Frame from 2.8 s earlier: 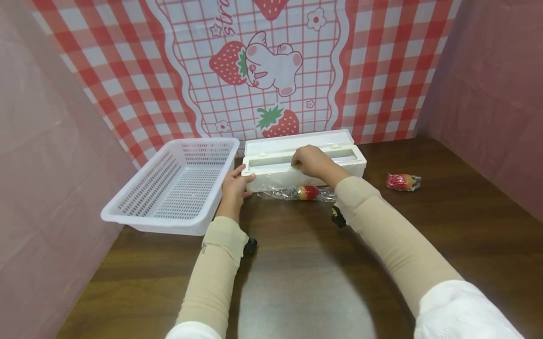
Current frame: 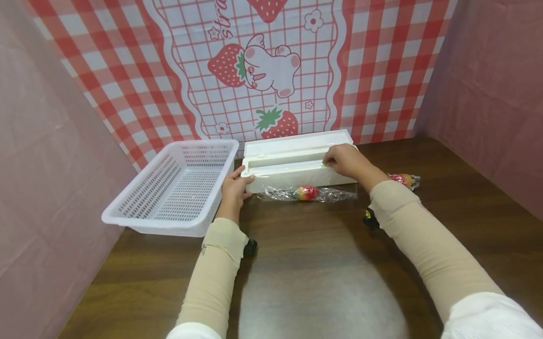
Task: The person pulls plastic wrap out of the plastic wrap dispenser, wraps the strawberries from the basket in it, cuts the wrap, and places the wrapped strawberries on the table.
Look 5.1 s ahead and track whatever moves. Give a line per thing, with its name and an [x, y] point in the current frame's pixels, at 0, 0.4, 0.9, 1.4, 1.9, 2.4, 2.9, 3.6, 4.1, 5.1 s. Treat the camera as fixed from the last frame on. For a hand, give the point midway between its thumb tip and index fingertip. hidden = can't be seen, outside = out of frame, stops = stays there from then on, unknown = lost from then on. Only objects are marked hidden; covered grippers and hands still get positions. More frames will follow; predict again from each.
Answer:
strawberry in clear plastic wrap: [307, 193] [307, 193] [307, 193] [307, 193] [307, 193] [307, 193] [307, 193] [307, 193] [301, 193] [304, 204]
left hand: [255, 171] [255, 171] [255, 171] [255, 171] [255, 171] [255, 171] [255, 171] [255, 172] [256, 171] [278, 176]
right hand: [331, 164] [335, 164] [337, 164] [339, 163] [347, 162] [354, 161] [357, 160] [361, 160] [310, 192] [315, 204]

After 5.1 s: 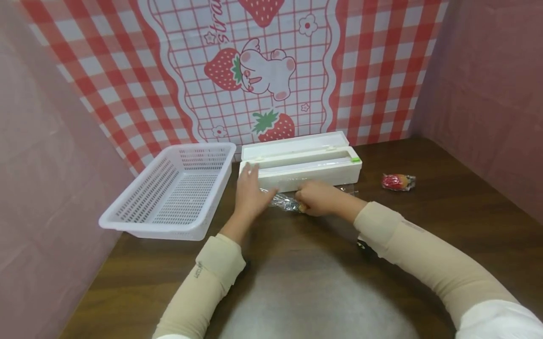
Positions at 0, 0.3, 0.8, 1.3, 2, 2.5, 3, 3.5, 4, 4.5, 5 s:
strawberry in clear plastic wrap: [300, 205] [299, 205] [306, 208] [306, 214] [305, 207] stops
left hand: [275, 177] [303, 206] [304, 211] [302, 210] [298, 198] [302, 203] [295, 203] [273, 208] [290, 200] [311, 200] [306, 198]
right hand: [311, 205] [310, 210] [317, 210] [319, 209] [316, 200] [314, 203] [316, 199] [335, 200] [334, 195] [331, 197] [315, 202]

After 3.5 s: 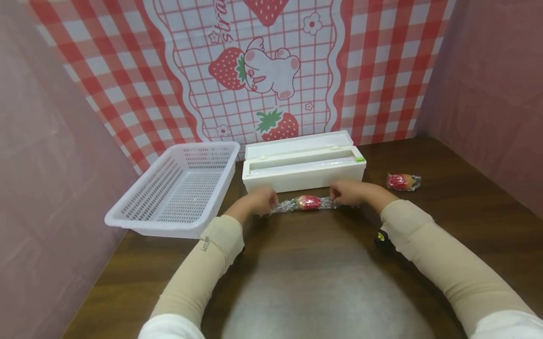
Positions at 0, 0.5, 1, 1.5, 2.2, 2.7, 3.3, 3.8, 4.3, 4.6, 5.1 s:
strawberry in clear plastic wrap: [308, 202] [309, 202] [311, 202] [308, 203] [306, 200] [318, 185] [305, 180] [300, 184] [301, 185] [293, 178] [305, 174]
left hand: [276, 207] [293, 199] [314, 200] [309, 197] [294, 185] [291, 181] [301, 172] [306, 177] [303, 180] [297, 177] [308, 175]
right hand: [339, 199] [338, 195] [335, 197] [319, 201] [313, 201] [323, 187] [308, 183] [299, 186] [305, 183] [320, 168] [311, 166]

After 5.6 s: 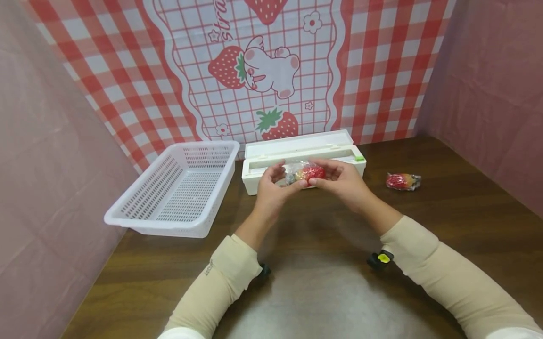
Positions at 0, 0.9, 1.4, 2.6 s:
strawberry in clear plastic wrap: [308, 173] [308, 178] [309, 179] [349, 174]
left hand: [300, 169] [305, 176] [304, 178] [309, 196]
right hand: [314, 170] [315, 174] [317, 178] [359, 172]

